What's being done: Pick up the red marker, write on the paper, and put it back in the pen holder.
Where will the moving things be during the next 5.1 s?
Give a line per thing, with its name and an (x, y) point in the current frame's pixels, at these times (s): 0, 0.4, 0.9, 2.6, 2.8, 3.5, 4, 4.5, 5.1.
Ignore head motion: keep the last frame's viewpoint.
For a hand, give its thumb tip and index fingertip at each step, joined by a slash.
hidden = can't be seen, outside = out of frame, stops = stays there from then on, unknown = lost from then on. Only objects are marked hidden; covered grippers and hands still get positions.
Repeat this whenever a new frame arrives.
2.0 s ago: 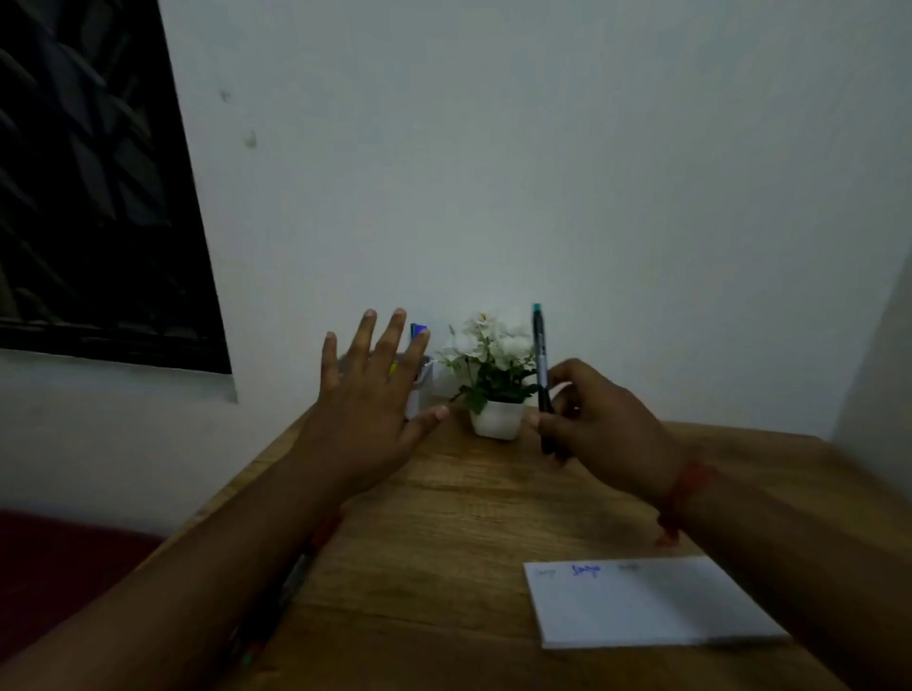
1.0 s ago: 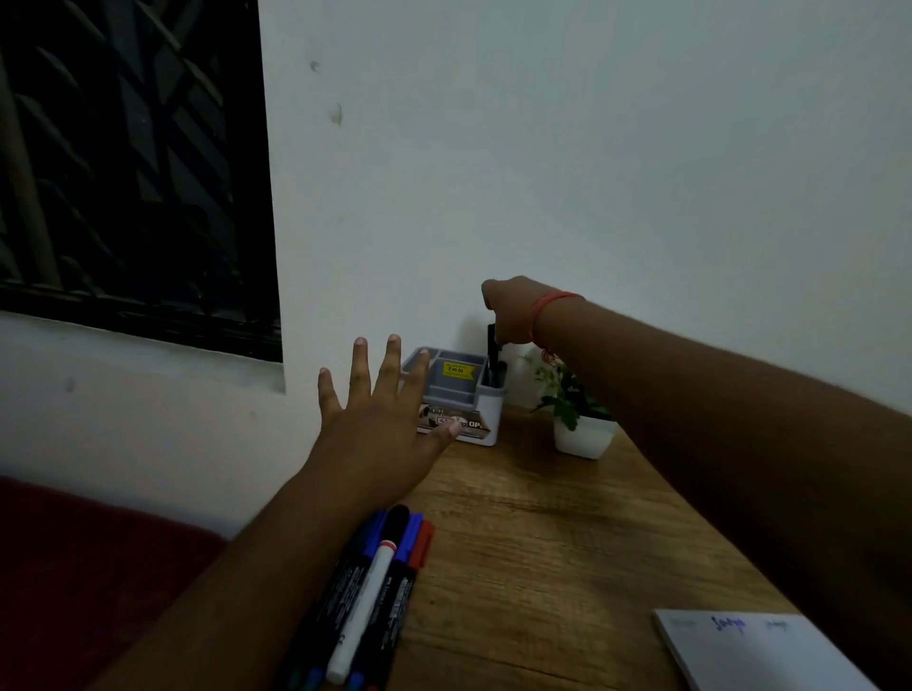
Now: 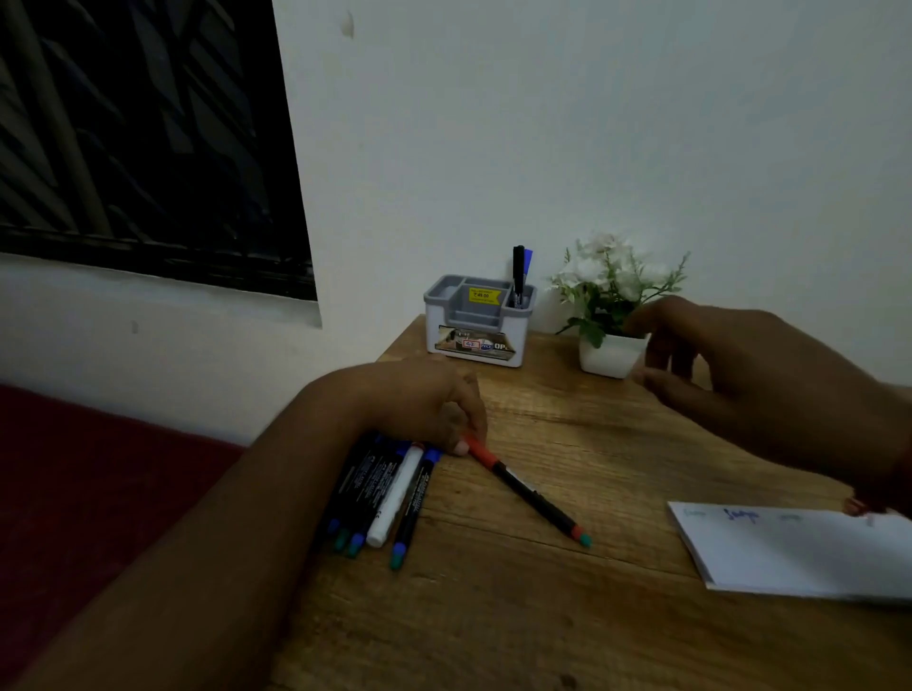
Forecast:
red marker: (526, 492) (595, 446) outside outside outside outside outside outside outside
red marker cap: (480, 450) (532, 407) (785, 425) (752, 438) (742, 441) (766, 441) (766, 441) hidden hidden
white paper pad: (805, 551) (805, 551) (805, 551) (805, 551) (805, 551) (816, 566) stops
left hand: (471, 450)/(490, 442) (530, 408)/(547, 406) (784, 419)/(797, 427) (750, 427)/(739, 427) (738, 453)/(740, 434) (805, 481)/(767, 394) stops
right hand: (636, 384)/(617, 335) (817, 464)/(783, 412) (843, 444)/(834, 424) (888, 431)/(870, 417) (893, 411)/(880, 406) outside/(903, 398) (862, 510)/(872, 508) (845, 519)/(854, 518) (849, 515)/(862, 517)

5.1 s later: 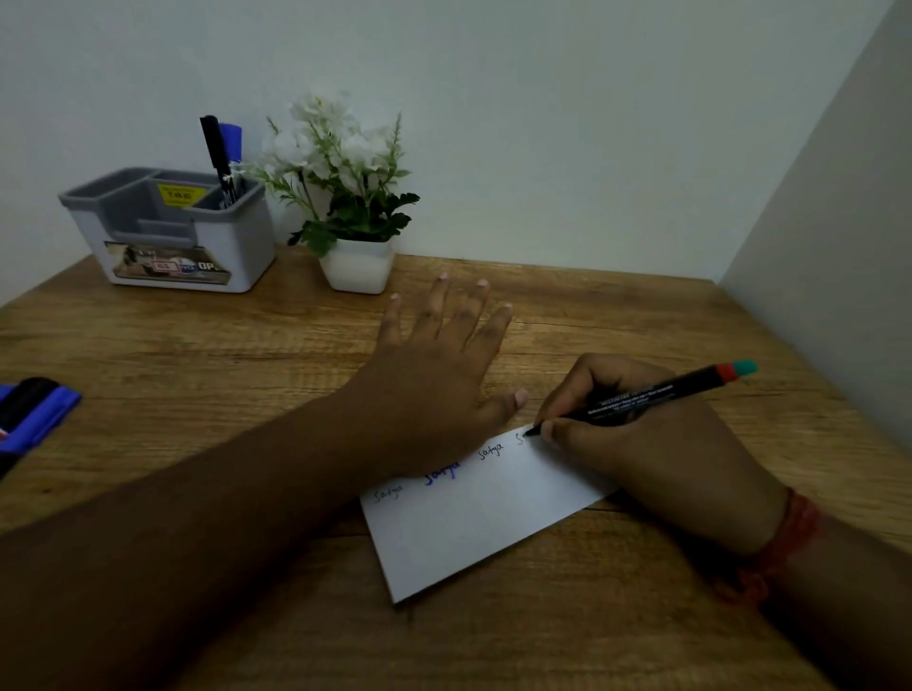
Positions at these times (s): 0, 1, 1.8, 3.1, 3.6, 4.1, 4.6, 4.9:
red marker: (644, 399) (645, 397) (655, 389) (748, 358) (713, 363) (700, 369) (693, 353) (717, 298)
red marker cap: hidden hidden hidden (484, 360) (522, 347) (546, 356) (560, 353) (608, 350)
left hand: (521, 387)/(506, 297) (521, 387)/(510, 295) (522, 389)/(512, 295) (482, 355)/(487, 344) (508, 346)/(518, 332) (531, 353)/(537, 340) (539, 347)/(552, 341) (541, 347)/(529, 248)
right hand: (542, 425)/(550, 426) (546, 427)/(553, 428) (552, 421)/(560, 422) (619, 344)/(615, 326) (601, 362)/(591, 341) (589, 373)/(596, 353) (574, 351)/(585, 347) (637, 303)/(609, 321)

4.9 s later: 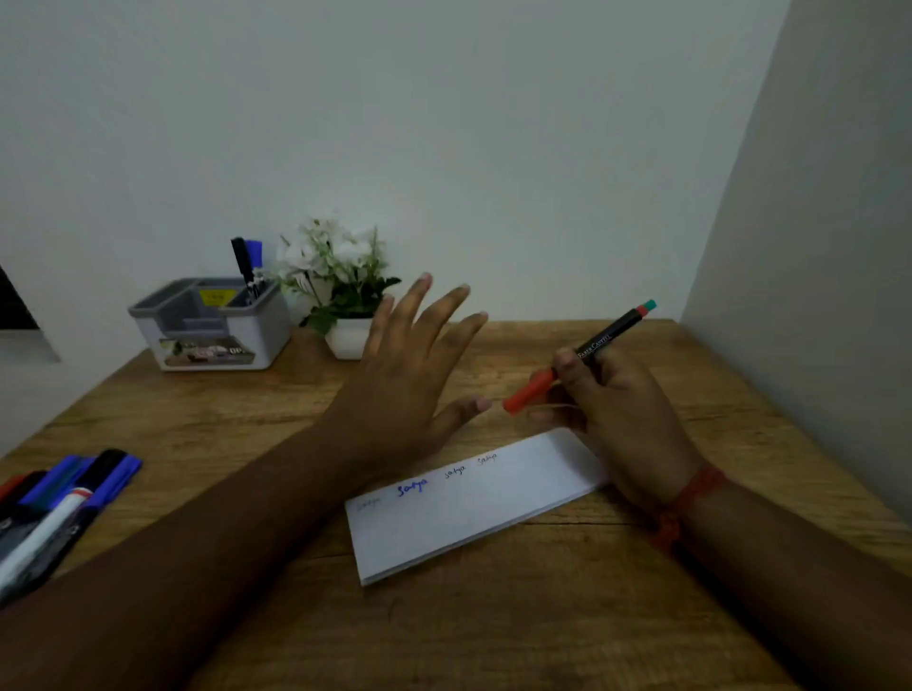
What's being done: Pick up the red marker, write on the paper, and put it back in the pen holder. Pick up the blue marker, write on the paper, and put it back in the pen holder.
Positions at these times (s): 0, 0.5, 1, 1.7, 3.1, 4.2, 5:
red marker: (591, 346) (485, 342) (258, 221) (235, 249) (240, 278) stops
red marker cap: (529, 390) (485, 403) hidden hidden (233, 253) stops
blue marker: (73, 529) (73, 529) (73, 529) (73, 529) (73, 529) (310, 403) (530, 400)
blue marker cap: (114, 480) (114, 480) (114, 480) (114, 480) (114, 480) (249, 396) (467, 395)
left hand: (491, 392)/(478, 315) (331, 340)/(301, 255) (148, 321)/(90, 240) (127, 325)/(63, 247) (96, 481)/(138, 469) (243, 394)/(258, 391) (467, 371)/(464, 410)
right hand: (561, 351)/(546, 367) (468, 394)/(468, 367) (260, 206)/(272, 217) (228, 188)/(220, 198) (253, 402)/(232, 363) (466, 439)/(438, 401) (488, 398)/(493, 402)

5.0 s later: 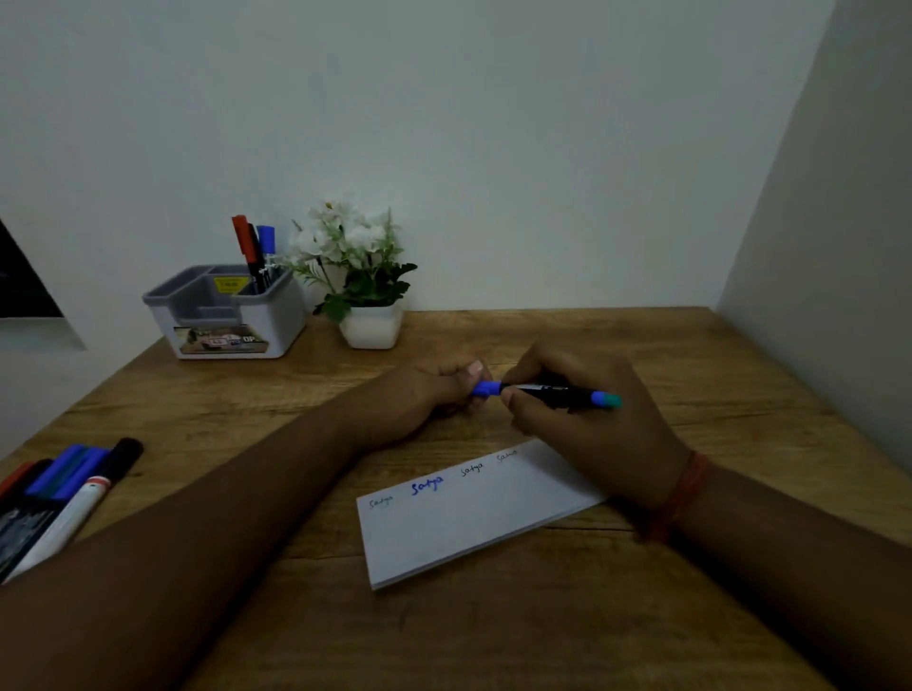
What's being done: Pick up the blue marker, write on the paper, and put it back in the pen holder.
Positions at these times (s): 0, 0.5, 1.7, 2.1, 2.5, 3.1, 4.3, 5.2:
blue marker: (553, 395) (582, 394) (618, 410) (612, 410) (616, 406) (618, 408) (622, 403) (681, 372)
left hand: (484, 362)/(481, 403) (470, 369)/(468, 386) (510, 413)/(501, 333) (510, 413)/(502, 334) (508, 414)/(501, 334) (509, 414)/(501, 334) (509, 414)/(501, 334) (492, 398)/(494, 366)
right hand: (507, 391)/(512, 396) (545, 390)/(549, 395) (553, 437)/(554, 432) (546, 436)/(551, 438) (549, 433)/(555, 434) (553, 435)/(561, 435) (559, 434)/(566, 433) (594, 382)/(598, 379)

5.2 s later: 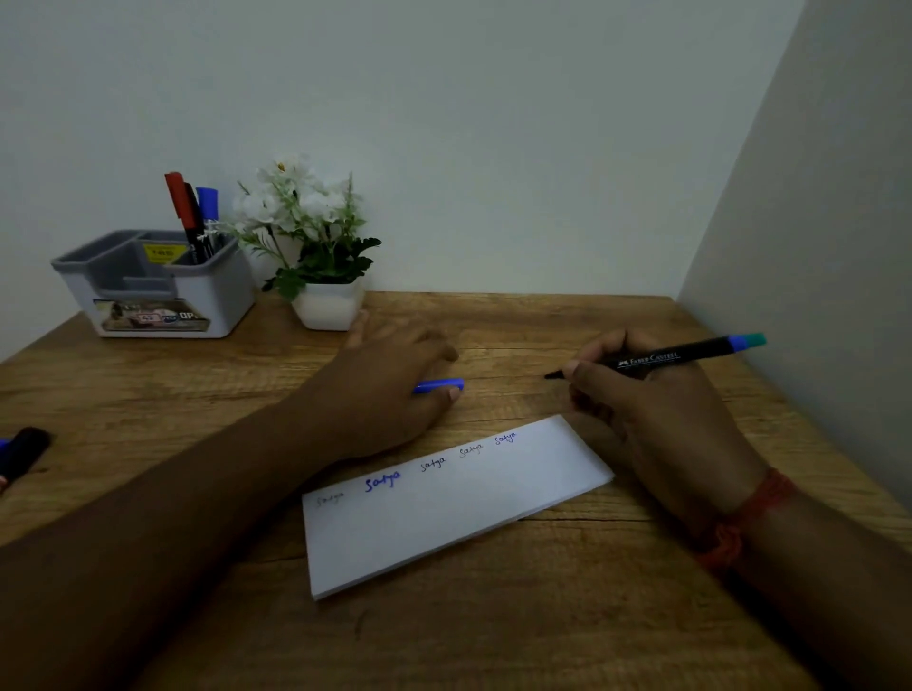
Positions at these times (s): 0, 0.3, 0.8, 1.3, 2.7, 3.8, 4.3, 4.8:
blue marker: (658, 358) (625, 375) (615, 380) (599, 383) (503, 333) (157, 214) (146, 222) (146, 222)
blue marker cap: (440, 385) (448, 382) (477, 373) (486, 379) (456, 407) hidden (134, 187) (134, 187)
left hand: (460, 384)/(462, 350) (460, 384)/(466, 371) (483, 375)/(494, 363) (494, 381)/(505, 365) (286, 312)/(265, 200) outside (49, 349)/(7, 256) outside/(55, 429)
right hand: (567, 368)/(572, 365) (560, 375)/(549, 357) (556, 380)/(536, 368) (540, 389)/(542, 373) (448, 392)/(452, 358) (143, 157)/(144, 174) (130, 148)/(94, 129) (95, 260)/(57, 237)

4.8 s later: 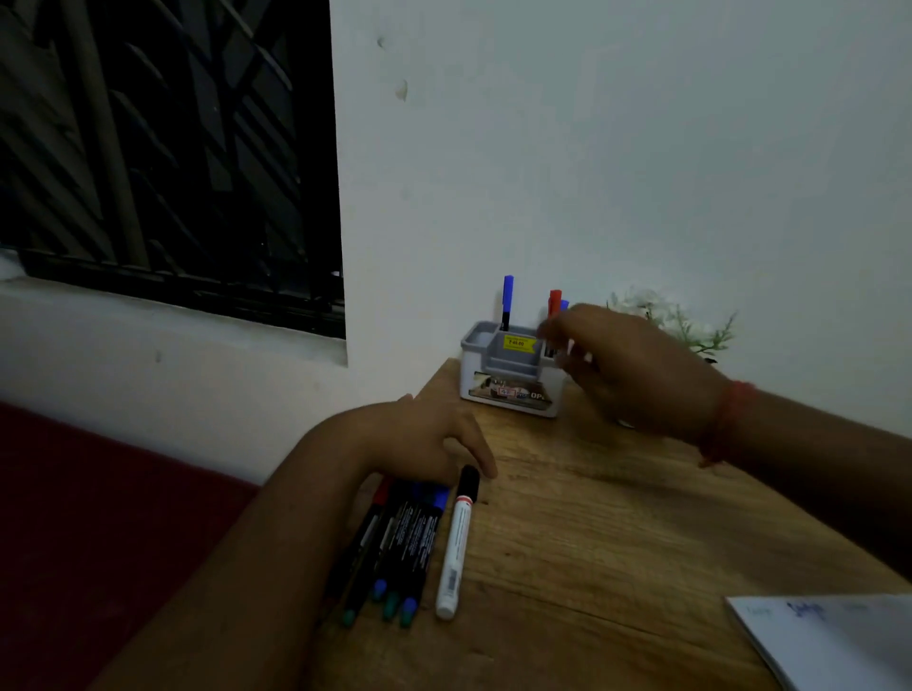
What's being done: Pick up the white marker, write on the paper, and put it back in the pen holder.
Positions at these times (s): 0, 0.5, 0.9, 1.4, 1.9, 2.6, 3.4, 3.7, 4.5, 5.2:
white marker: (455, 553) (557, 512) (656, 473) outside outside outside outside outside outside outside
black marker cap: (467, 483) (485, 479) (562, 448) (862, 490) (851, 515) (809, 522) (834, 531) stops
left hand: (457, 475)/(500, 473) (481, 489)/(507, 478) (565, 453)/(590, 446) (869, 490)/(898, 489) (848, 493)/(850, 534) (814, 527)/(811, 511) (911, 553)/(861, 453) (903, 556)/(859, 457) (901, 559)/(855, 461) (908, 565)/(861, 463)
right hand: (565, 358)/(543, 339) (736, 480)/(691, 430) (877, 554)/(847, 510) outside (909, 515)/outside outside outside outside outside outside

